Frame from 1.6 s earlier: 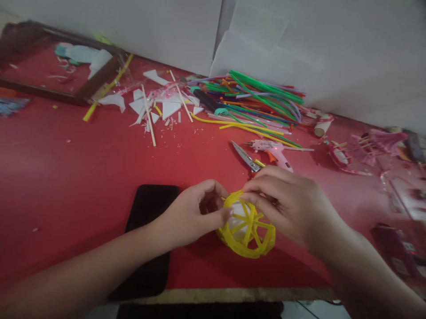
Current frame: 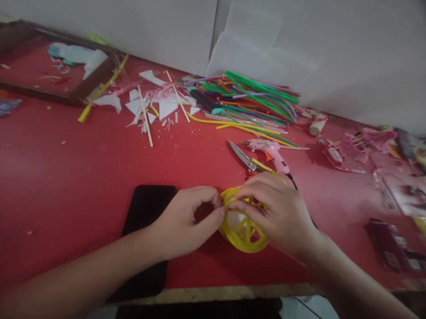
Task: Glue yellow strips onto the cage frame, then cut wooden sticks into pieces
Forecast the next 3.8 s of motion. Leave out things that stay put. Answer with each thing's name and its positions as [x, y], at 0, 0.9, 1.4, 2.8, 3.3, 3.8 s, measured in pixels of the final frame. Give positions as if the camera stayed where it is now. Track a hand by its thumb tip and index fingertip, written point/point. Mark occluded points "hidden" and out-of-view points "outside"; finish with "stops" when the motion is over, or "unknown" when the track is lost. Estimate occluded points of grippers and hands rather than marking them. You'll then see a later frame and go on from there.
left hand: [225, 211]/[219, 219] [228, 213]/[220, 209] [224, 203]/[220, 213] [220, 207]/[215, 218] [218, 212]/[215, 220] [217, 207]/[219, 217]
right hand: [233, 200]/[237, 203] [235, 198]/[238, 199] [237, 197]/[237, 200] [237, 199]/[232, 194] [242, 196]/[236, 197] [238, 224]/[232, 226]

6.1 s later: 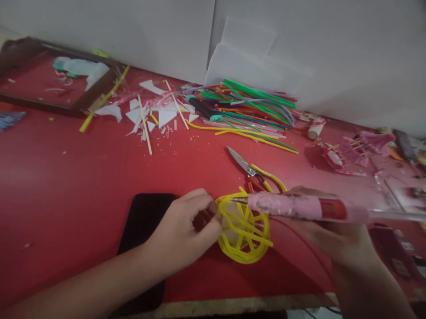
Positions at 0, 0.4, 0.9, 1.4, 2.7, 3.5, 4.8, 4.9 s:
yellow pipe-cleaner cage frame: [243, 228] [243, 228] [243, 228] [243, 227] [243, 226] [242, 226] [240, 218] [240, 218]
pink hot glue gun: [306, 208] [294, 219] [291, 217] [297, 214] [303, 161] [260, 151] stops
right hand: [288, 220]/[283, 214] [284, 219]/[283, 223] [280, 219]/[282, 219] [288, 216]/[289, 218] [290, 184]/[299, 178] [253, 206]/[252, 191] [240, 196]/[242, 203] [239, 196]/[243, 204]

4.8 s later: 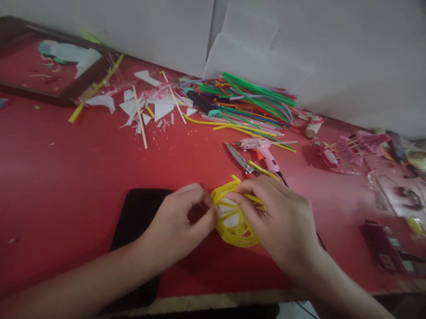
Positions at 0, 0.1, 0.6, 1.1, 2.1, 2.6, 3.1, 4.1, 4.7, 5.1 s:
yellow pipe-cleaner cage frame: [236, 214] [236, 214] [235, 214] [235, 216] [237, 217] [236, 219] [237, 224] stops
left hand: [213, 209]/[210, 219] [213, 209]/[210, 221] [217, 213]/[214, 221] [216, 193]/[215, 210] [217, 215]/[219, 222] [218, 214]/[217, 218] [219, 218]/[210, 227] [216, 220]/[203, 235] [219, 218]/[207, 238] [219, 219]/[208, 236]
right hand: [238, 192]/[239, 199] [237, 192]/[240, 200] [234, 193]/[236, 198] [235, 197]/[231, 200] [233, 198]/[228, 196] [230, 197]/[231, 193] [228, 205]/[225, 191] [228, 219]/[235, 222] [240, 205]/[241, 206] [245, 200]/[240, 205]

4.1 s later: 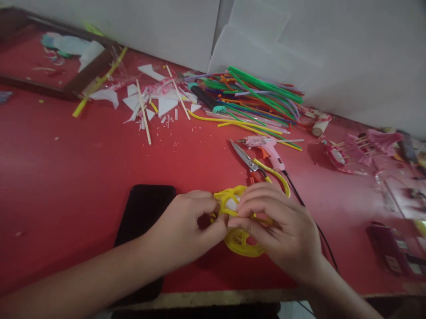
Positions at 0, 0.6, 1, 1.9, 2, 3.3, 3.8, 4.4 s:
right hand: [233, 217]/[241, 221] [246, 203]/[247, 205] [250, 198]/[245, 203] [257, 194]/[251, 203] [255, 195]/[249, 203] [253, 194]/[246, 198] [254, 185]/[247, 183] [265, 188]/[259, 187]

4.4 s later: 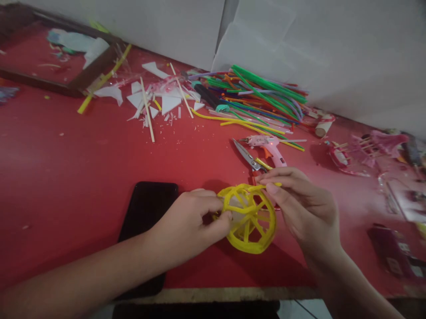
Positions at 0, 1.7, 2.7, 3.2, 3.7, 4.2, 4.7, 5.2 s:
pink hot glue gun: [268, 144] hidden [301, 209] [308, 208] [303, 209] [307, 206] [312, 202] [318, 199]

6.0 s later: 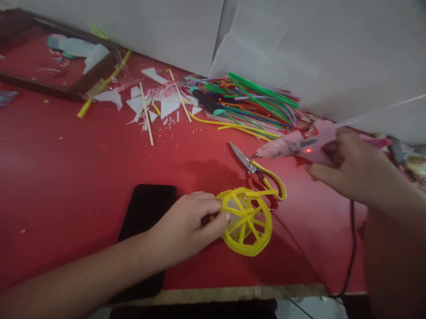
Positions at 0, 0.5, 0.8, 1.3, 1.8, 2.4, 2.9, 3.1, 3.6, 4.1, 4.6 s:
yellow pipe-cleaner cage frame: [244, 222] [245, 222] [246, 221] [245, 222] [244, 222] [244, 215] [242, 215] [243, 216] [245, 218] [231, 196] [234, 169]
pink hot glue gun: [305, 144] [271, 150] stops
left hand: [226, 213]/[210, 231] [224, 213]/[210, 229] [227, 214]/[213, 231] [226, 215]/[214, 230] [227, 215]/[213, 233] [237, 221]/[221, 213] [239, 225]/[228, 213] [230, 213]/[229, 214] [227, 215]/[227, 214] [216, 191]/[222, 189] [232, 175]/[236, 170]
right hand: [308, 165]/[317, 153] [273, 163]/[275, 160] [265, 199]/[264, 190] [248, 199]/[247, 200] [240, 189]/[242, 194] [245, 200]/[243, 203] [248, 203]/[241, 201] [245, 203]/[241, 201] [245, 200]/[239, 204] [241, 188]/[231, 176] [245, 175]/[243, 165]

